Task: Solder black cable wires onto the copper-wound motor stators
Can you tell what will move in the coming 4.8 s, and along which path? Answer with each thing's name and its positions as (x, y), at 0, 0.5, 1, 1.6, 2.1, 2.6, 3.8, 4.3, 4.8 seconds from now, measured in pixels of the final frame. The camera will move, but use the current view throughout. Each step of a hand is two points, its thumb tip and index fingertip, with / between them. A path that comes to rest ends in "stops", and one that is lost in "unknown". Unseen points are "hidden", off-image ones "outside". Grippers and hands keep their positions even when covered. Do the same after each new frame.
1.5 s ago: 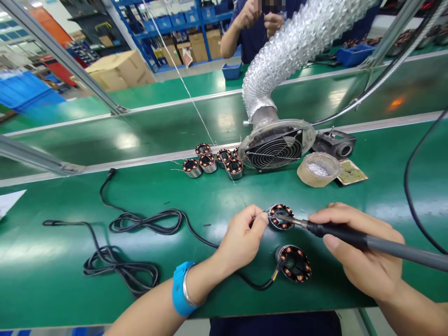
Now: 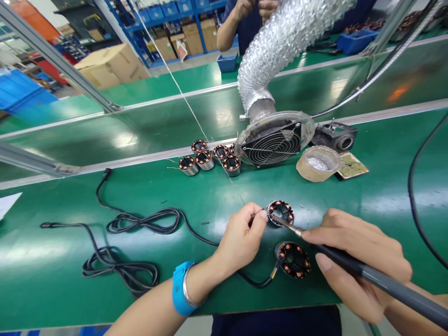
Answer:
soldering iron: (357, 268) (365, 273) (374, 233) (302, 224) (305, 221) (306, 219) hidden hidden (328, 248)
copper-wound motor stator: (281, 214) (281, 214) (281, 214) (277, 214) (279, 212) (277, 210) (278, 229) (281, 232) (285, 234)
coiled black cable: (148, 221) (148, 221) (147, 221) (146, 222) (144, 222) (144, 223) (145, 226) (144, 232) (136, 252)
coiled black cable: (121, 267) (121, 267) (121, 267) (121, 267) (121, 267) (121, 267) (121, 267) (121, 267) (136, 275)
thin solder wire: (227, 174) (227, 173) (227, 173) (224, 172) (221, 166) (217, 161) (256, 173) (168, 173) (94, 172)
left hand: (266, 211)/(260, 225) (264, 211)/(260, 225) (265, 210)/(260, 225) (264, 207)/(259, 220) (280, 216)/(262, 217) (269, 207)/(260, 215) (265, 243)/(264, 229) (117, 239)/(124, 220) (107, 276)/(118, 258)
right hand: (321, 251)/(305, 240) (330, 254)/(315, 242) (338, 218)/(332, 203) (281, 215)/(277, 207) (282, 213)/(280, 208) (279, 213)/(279, 204) unknown

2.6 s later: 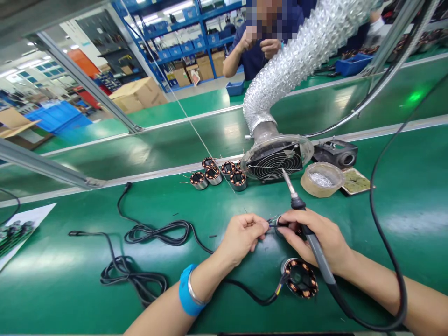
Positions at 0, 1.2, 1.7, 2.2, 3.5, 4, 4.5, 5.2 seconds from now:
soldering iron: (310, 234) hidden hidden (333, 265) (389, 264) (319, 279) (229, 185) hidden
copper-wound motor stator: (281, 225) (283, 245) (286, 247) (290, 250) (293, 251) (290, 251) (207, 184) (217, 129)
copper-wound motor stator: (300, 277) (300, 277) (301, 282) (302, 287) (305, 287) (303, 288) (210, 205) (217, 139)
coiled black cable: (161, 232) (159, 237) (157, 242) (149, 262) (148, 259) (151, 259) (70, 173) (155, 135)
coiled black cable: (134, 276) (134, 276) (134, 276) (147, 286) (143, 279) (148, 282) (78, 187) (141, 142)
thin solder wire: (225, 177) (261, 188) (182, 187) (120, 186) (93, 197) (99, 202) (128, 177) (156, 153)
left hand: (273, 222)/(265, 230) (271, 258)/(270, 244) (133, 249)/(140, 231) (122, 284)/(132, 268) (127, 276)/(132, 265) (125, 278)/(132, 268) (51, 182)/(50, 179) (149, 175)/(154, 179)

